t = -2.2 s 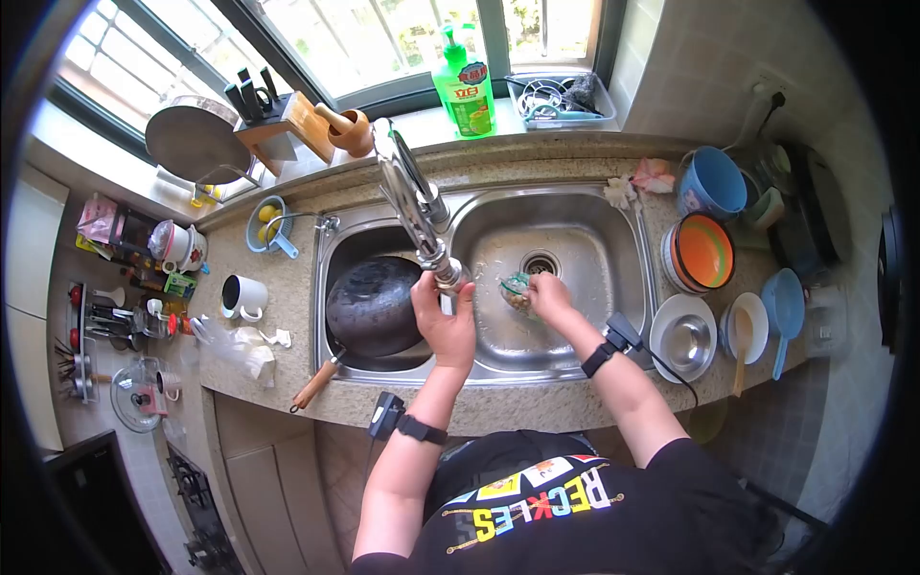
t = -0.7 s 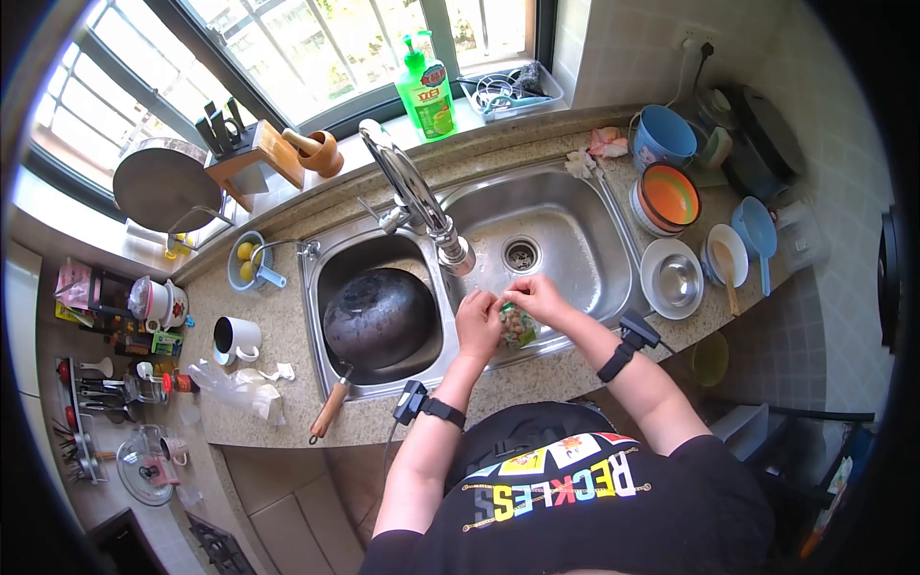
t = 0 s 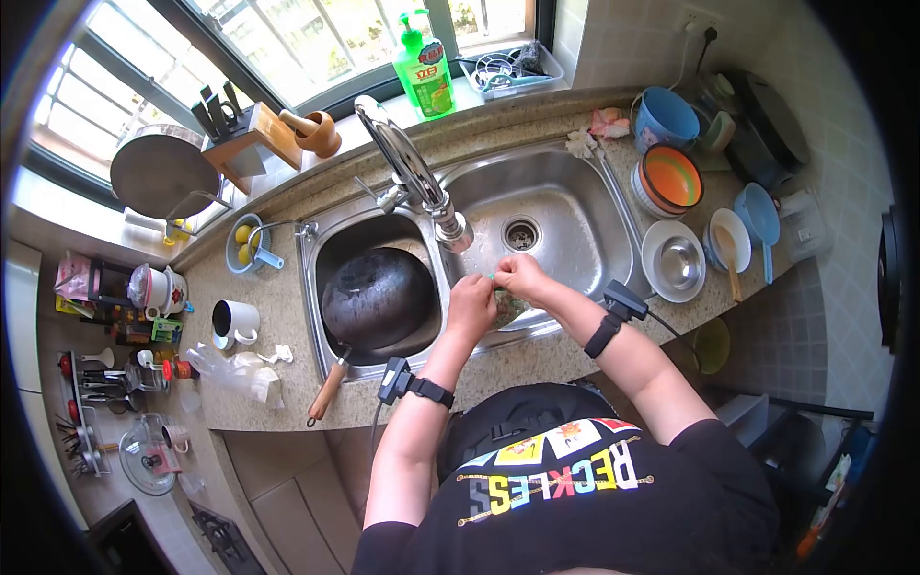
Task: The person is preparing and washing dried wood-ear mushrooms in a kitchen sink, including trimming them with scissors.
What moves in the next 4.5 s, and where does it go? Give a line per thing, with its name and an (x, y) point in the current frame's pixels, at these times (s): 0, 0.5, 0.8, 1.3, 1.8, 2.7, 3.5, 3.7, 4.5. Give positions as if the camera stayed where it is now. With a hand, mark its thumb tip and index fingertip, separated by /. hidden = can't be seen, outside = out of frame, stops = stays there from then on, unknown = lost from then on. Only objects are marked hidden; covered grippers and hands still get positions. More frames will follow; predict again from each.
clear and green plastic mushroom bag: (506, 305) (507, 300) (511, 310) (512, 309) (481, 288) (495, 328) (509, 335) stops
cluster of brown mushrooms in a clear tray: (506, 309) (506, 307) (510, 315) (508, 317) (476, 296) (489, 338) (505, 351) stops
left hand: (490, 284)/(486, 288) (498, 281)/(494, 280) (500, 292)/(500, 287) (493, 287)/(490, 290) (442, 280)/(447, 286) (466, 292)/(472, 299) (501, 322)/(502, 312) (512, 329)/(509, 307) (511, 341)/(506, 332)
right hand: (496, 277)/(498, 280) (514, 273)/(511, 265) (509, 284)/(514, 282) (520, 264)/(520, 269) (592, 226)/(588, 233) (513, 294)/(517, 299) (524, 298)/(525, 298) (521, 299)/(524, 302) (529, 310)/(531, 301)

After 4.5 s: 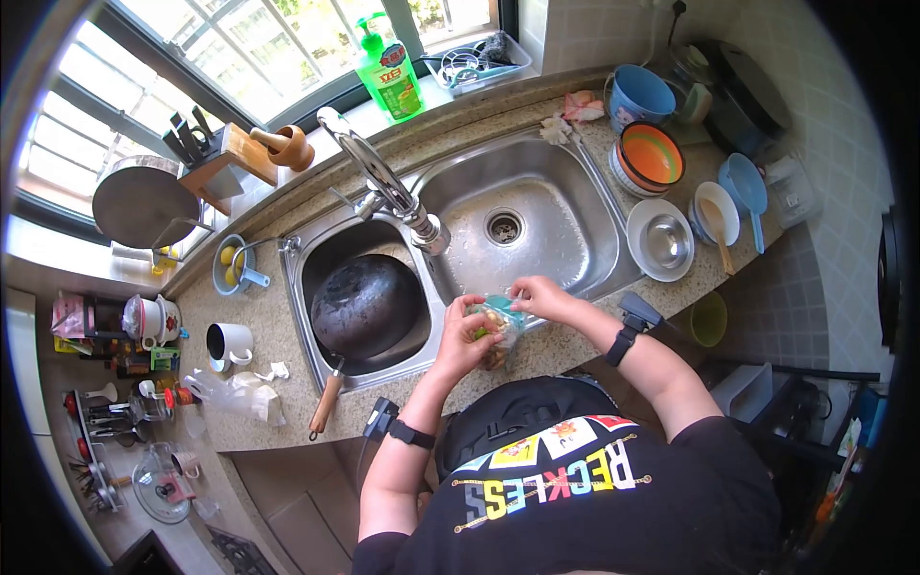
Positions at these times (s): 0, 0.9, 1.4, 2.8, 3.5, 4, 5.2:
clear and green plastic mushroom bag: (496, 328) (494, 331) (493, 318) (495, 305) (487, 296) (488, 298) (478, 297)
cluster of brown mushrooms in a clear tray: (492, 341) (488, 340) (489, 326) (491, 311) (514, 288) (508, 288) (518, 273)
left hand: (500, 337)/(494, 328) (462, 299)/(456, 283) (450, 299)/(458, 309) (451, 284)/(482, 287) (433, 280)/(463, 273) (456, 266)/(464, 268) (428, 277)/(437, 272)
right hand: (517, 303)/(517, 294) (511, 316)/(515, 308) (522, 296)/(527, 295) (521, 294)/(511, 273) (530, 278)/(523, 260) (517, 281)/(509, 269) (541, 267)/(539, 258)

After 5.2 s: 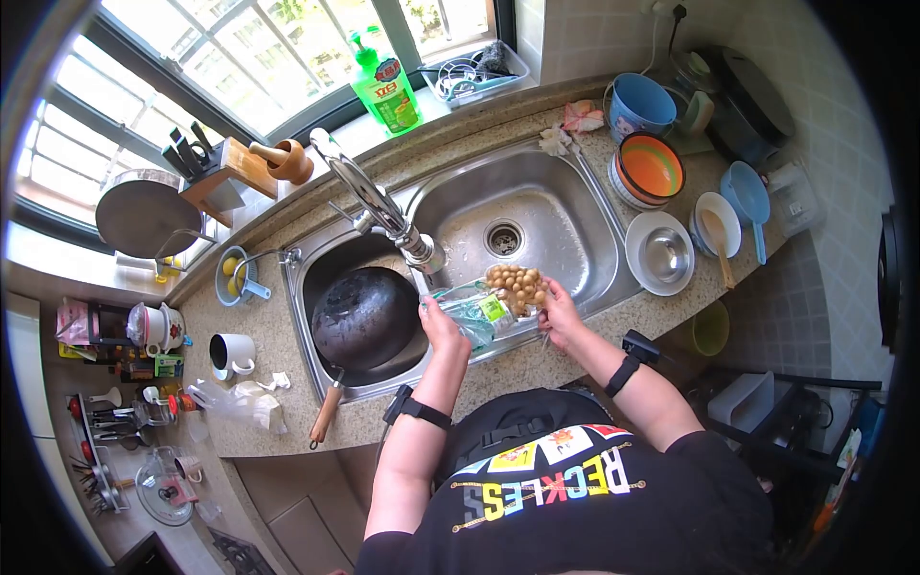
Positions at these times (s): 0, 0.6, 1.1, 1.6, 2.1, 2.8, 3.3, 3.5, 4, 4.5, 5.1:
clear and green plastic mushroom bag: (474, 313) (476, 332) (466, 344) (474, 341) (470, 318) (468, 316) (459, 323) (480, 339) (457, 338) (468, 325) (545, 350)
cluster of brown mushrooms in a clear tray: (515, 289) (534, 257) (554, 249) (556, 256) stops
left hand: (425, 293)/(434, 288) (437, 295)/(449, 299) (429, 302)/(444, 304) (433, 297)/(446, 297) (403, 299)/(433, 286) (387, 317)/(419, 296) (381, 319)/(415, 301) (415, 323)/(445, 317) (446, 337)/(442, 317) (490, 338)/(500, 324) (592, 349)/(597, 334)
right hand: (537, 283)/(535, 274) (552, 263)/(555, 250) (568, 259)/(571, 250) (569, 259)/(571, 262) (518, 270)/(521, 247) (476, 319)/(482, 311) (458, 351)/(466, 345) (459, 345)/(463, 337) (470, 342)/(475, 315) (495, 355)/(492, 333) (616, 373)/(616, 342)

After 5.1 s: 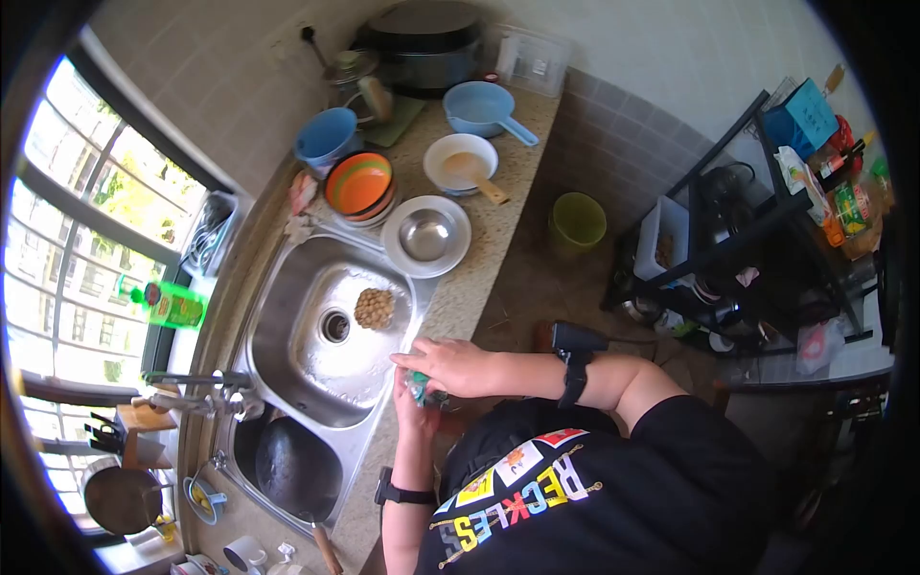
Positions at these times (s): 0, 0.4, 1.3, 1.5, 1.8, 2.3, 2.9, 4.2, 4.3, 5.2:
clear and green plastic mushroom bag: (418, 385) (497, 310) (579, 222) (569, 217) (569, 217) hidden hidden hidden hidden hidden
black wok with wooden handle: (292, 464) (292, 464) (292, 464) (292, 464) (292, 464) (292, 464) (291, 469) (278, 471) (272, 478) outside
left hand: (414, 368)/(410, 353) (590, 224)/(580, 209) (590, 199)/(590, 197) (592, 200)/(591, 198) (582, 197)/(580, 193) (406, 475)/(392, 467) (326, 545)/(309, 545) (325, 542)/(320, 545) (327, 548)/(323, 550) outside
right hand: (431, 377)/(407, 356) (596, 229)/(593, 216) (590, 206)/(598, 198) (585, 212)/(588, 206) (574, 180)/(573, 178) (442, 413)/(435, 404) (326, 474)/(324, 467) (256, 484)/(253, 479) (246, 503)/(238, 493) outside

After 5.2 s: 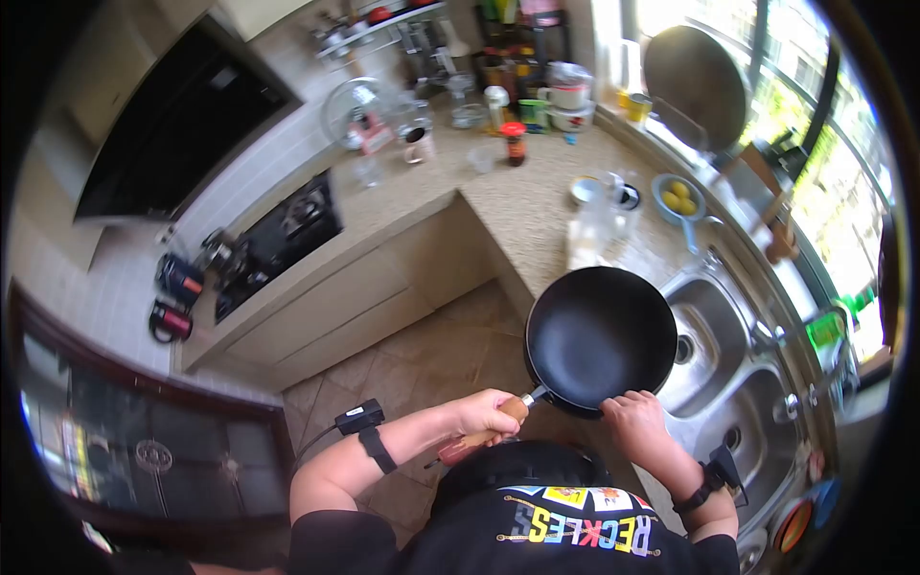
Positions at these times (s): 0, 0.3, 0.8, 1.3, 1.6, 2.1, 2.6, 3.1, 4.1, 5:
black wok with wooden handle: (601, 339) (471, 312) (315, 256) (285, 205) (282, 193) stops
left hand: (519, 427)/(519, 421) (396, 397)/(399, 392) (281, 326)/(283, 324) (267, 244)/(268, 243) (262, 226)/(262, 225) (255, 224)/(258, 222) (253, 222)/(255, 221) (241, 213)/(244, 210) (503, 414)/(510, 417) outside
right hand: (611, 418)/(612, 415) (480, 372)/(475, 367) (317, 275)/(314, 275) (296, 202)/(293, 205) (291, 192)/(288, 195) (285, 197)/(283, 196) (282, 199)/(279, 197) (303, 226)/(300, 206) (468, 464)/(483, 462) outside

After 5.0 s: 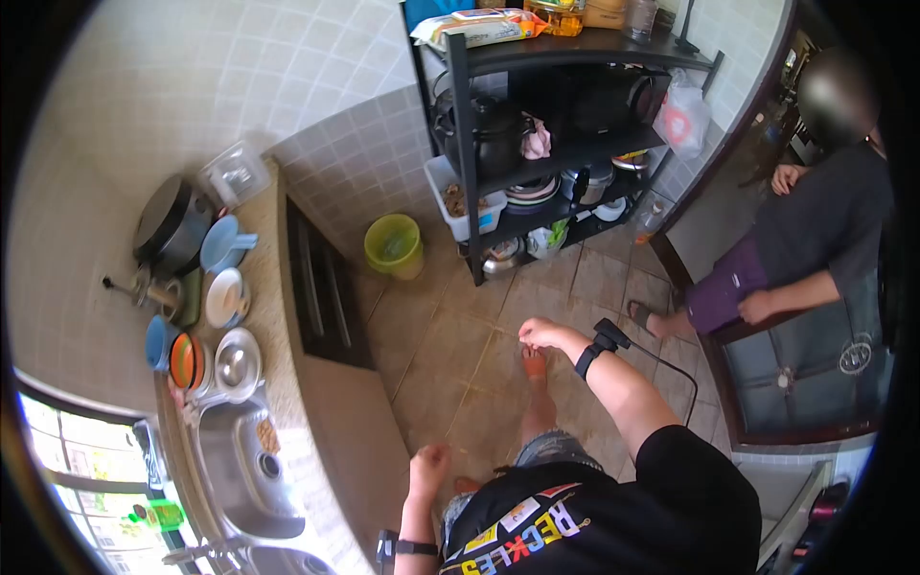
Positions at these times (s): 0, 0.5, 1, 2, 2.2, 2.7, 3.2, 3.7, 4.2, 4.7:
stainless steel basin: hidden hidden hidden (558, 235) (520, 285) (395, 513) (353, 566) (274, 538) (284, 559) (247, 505)
left hand: (445, 443)/(443, 441) (501, 323)/(498, 321) (511, 271)/(508, 269) (524, 277)/(517, 275) (487, 305)/(482, 308) (418, 547)/(397, 542) outside (291, 572)/(295, 559) outside outside
right hand: (519, 335)/(520, 334) (543, 196)/(544, 196) (539, 172)/(541, 173) (586, 242)/(585, 240) (561, 273)/(558, 271) (407, 477)/(405, 464) (331, 531)/(302, 524) (251, 497)/(236, 496) (259, 525)/(246, 515) (230, 470)/(218, 467)

